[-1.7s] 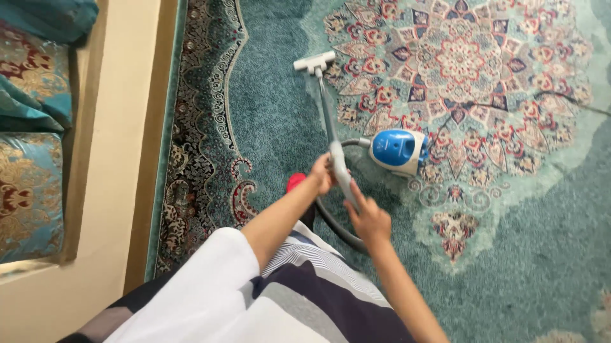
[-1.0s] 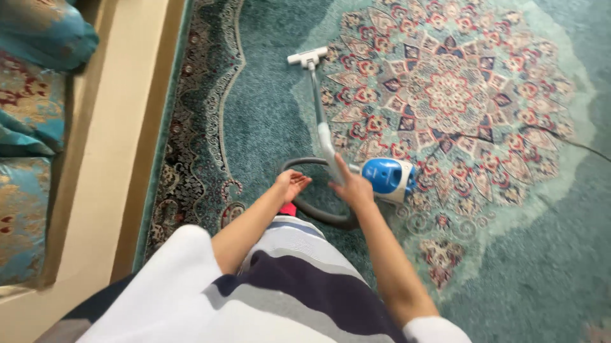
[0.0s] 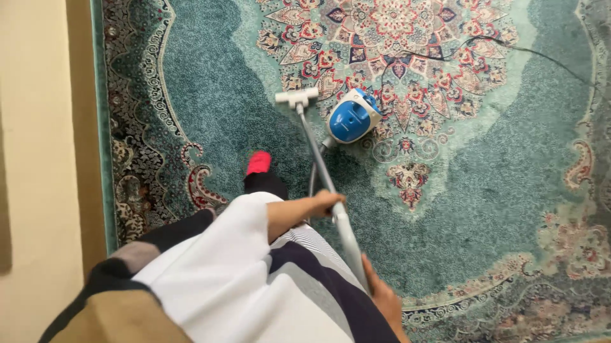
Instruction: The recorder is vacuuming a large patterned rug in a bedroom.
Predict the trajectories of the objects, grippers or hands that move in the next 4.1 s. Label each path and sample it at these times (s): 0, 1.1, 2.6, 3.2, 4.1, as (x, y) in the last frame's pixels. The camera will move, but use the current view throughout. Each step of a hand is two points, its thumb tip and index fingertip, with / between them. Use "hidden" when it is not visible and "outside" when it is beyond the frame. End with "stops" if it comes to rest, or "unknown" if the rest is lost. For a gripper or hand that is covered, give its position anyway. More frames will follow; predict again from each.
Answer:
grey vacuum wand with white floor head: (327, 179) (338, 182) (359, 79) (353, 227) (416, 105)
left hand: (345, 201)/(342, 202) (330, 189)/(341, 197) (293, 165)/(297, 167) (345, 228)/(352, 243) (337, 149)/(343, 155)
right hand: (350, 287)/(367, 253) (359, 270)/(365, 240) (353, 111)/(371, 91) (322, 325)/(348, 307) (397, 151)/(419, 136)

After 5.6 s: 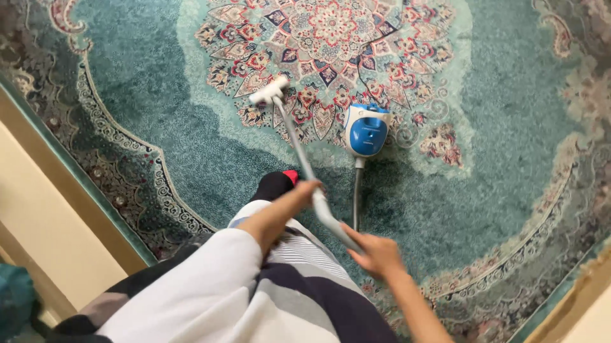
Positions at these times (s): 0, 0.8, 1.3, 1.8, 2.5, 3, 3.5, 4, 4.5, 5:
grey vacuum wand with white floor head: (306, 167) (242, 21) outside (297, 58) (332, 146) (298, 37) (315, 11) (352, 122) (331, 123) (373, 41)
blue and white vacuum canister: (367, 131) (367, 131) (367, 131) (367, 131) (367, 131) (367, 131) (367, 131) (367, 131) (367, 131) (464, 74)
left hand: (323, 183)/(323, 186) (255, 143)/(259, 144) (249, 152)/(254, 150) (285, 115)/(290, 118) (347, 160)/(345, 168) (291, 97)/(296, 98) (301, 86)/(306, 91) (364, 148)/(360, 155) (342, 126)/(340, 128) (380, 45)/(375, 51)
right hand: (351, 252)/(344, 224) (247, 71)/(249, 41) outside (325, 113)/(330, 87) (360, 220)/(375, 194) (313, 90)/(324, 68) (335, 61)/(340, 37) (369, 199)/(387, 170) (336, 212)/(333, 212) (319, 132)/(344, 128)

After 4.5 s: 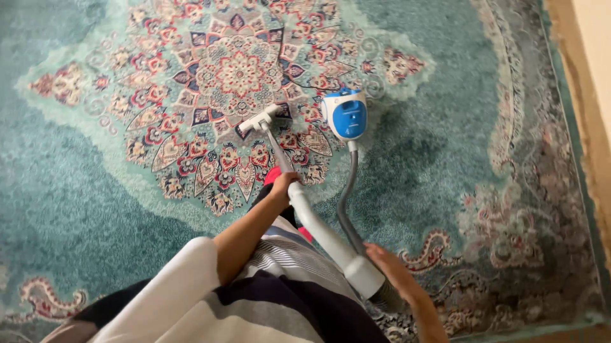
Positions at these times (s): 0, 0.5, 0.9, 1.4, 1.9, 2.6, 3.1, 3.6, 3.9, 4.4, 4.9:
grey vacuum wand with white floor head: (291, 183) (262, 104) (248, 54) (264, 84) (269, 187) (253, 171) (220, 148) (198, 62) (199, 4) (213, 30) (221, 101)
blue and white vacuum canister: (346, 114) (326, 34) (316, 12) (317, 76) (295, 181) (271, 193) stops
left hand: (301, 177)/(301, 179) (271, 103)/(271, 109) (253, 50)/(256, 56) (269, 84)/(270, 90) (276, 189)/(278, 189) (271, 190)/(268, 192) (242, 176)/(240, 180) (208, 75)/(220, 88) (191, 40)/(209, 49) (210, 52)/(222, 65) (242, 135)/(241, 142)
right hand: (371, 249)/(364, 245) (296, 204)/(306, 179) (231, 121)/(253, 115) (231, 126)/(258, 135) (224, 235)/(241, 246) (177, 234)/(223, 220) (181, 206)/(213, 197) (158, 83)/(186, 82) (176, 23)/(198, 24) (191, 64)/(212, 62) (176, 150)/(207, 126)

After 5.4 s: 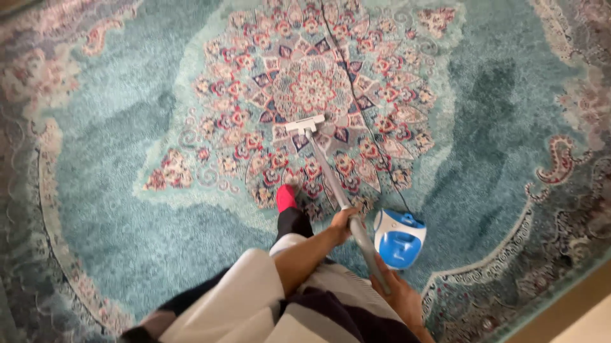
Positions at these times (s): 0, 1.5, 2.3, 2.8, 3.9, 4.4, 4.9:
grey vacuum wand with white floor head: (339, 193) (319, 189) (302, 178) (272, 115) (320, 214) (304, 209) (258, 130)
left hand: (353, 206)/(356, 211) (318, 187)/(327, 201) (321, 193)/(317, 197) (282, 121)/(285, 127) (327, 209)/(329, 222) (315, 212)/(310, 215) (267, 138)/(269, 144)
right hand: (371, 278)/(380, 251) (352, 284)/(361, 255) (334, 262)/(338, 231) (289, 168)/(292, 142) (367, 328)/(381, 293) (351, 303)/(348, 266) (283, 193)/(284, 162)

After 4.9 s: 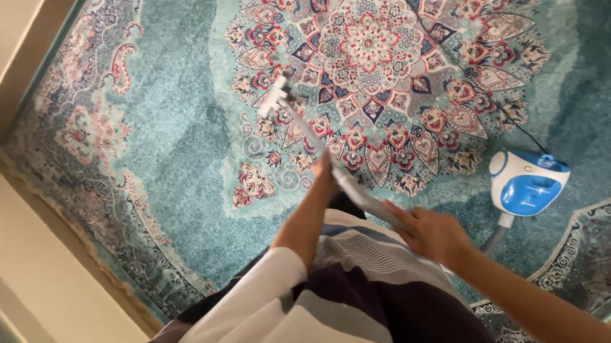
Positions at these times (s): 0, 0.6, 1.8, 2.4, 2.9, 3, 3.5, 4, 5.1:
grey vacuum wand with white floor head: (327, 157) (200, 76) (394, 202) (255, 157) (276, 178) (296, 185) (456, 222) (334, 210) (446, 244)
left hand: (330, 151)/(333, 155) (258, 194)/(262, 197) (414, 196)/(406, 197) (258, 153)/(261, 156) (283, 179)/(284, 181) (303, 186)/(305, 190) (459, 209)/(454, 212) (334, 195)/(339, 199) (438, 221)/(442, 236)
right hand: (398, 234)/(384, 201) (240, 113)/(225, 88) (519, 314)/(496, 275) (303, 192)/(285, 176) (341, 230)/(316, 203) (368, 242)/(345, 210) outside (442, 256)/(429, 231) outside/(576, 297)

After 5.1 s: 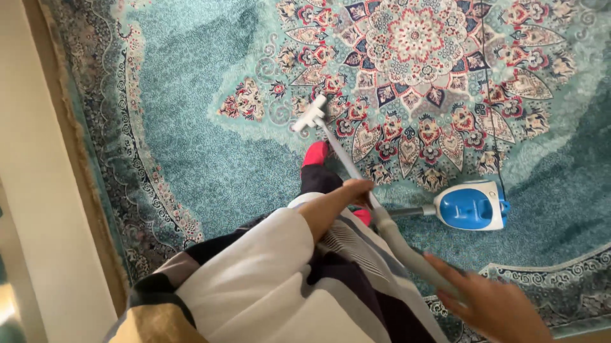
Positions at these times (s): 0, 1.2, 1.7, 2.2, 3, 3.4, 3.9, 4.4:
grey vacuum wand with white floor head: (368, 195) (242, 162) (377, 212) (404, 230) (262, 188) (352, 217) (516, 286) (458, 220)
left hand: (376, 187)/(371, 200) (253, 164)/(252, 168) (384, 198)/(380, 203) (410, 221)/(404, 224) (266, 178)/(269, 179) (353, 208)/(350, 217) (514, 265)/(506, 278) (454, 202)/(449, 211)
right hand: (440, 299)/(426, 250) (288, 212)/(277, 187) (477, 313)/(456, 270) outside/(513, 332) (327, 237)/(301, 211) (463, 313)/(428, 272) outside outside

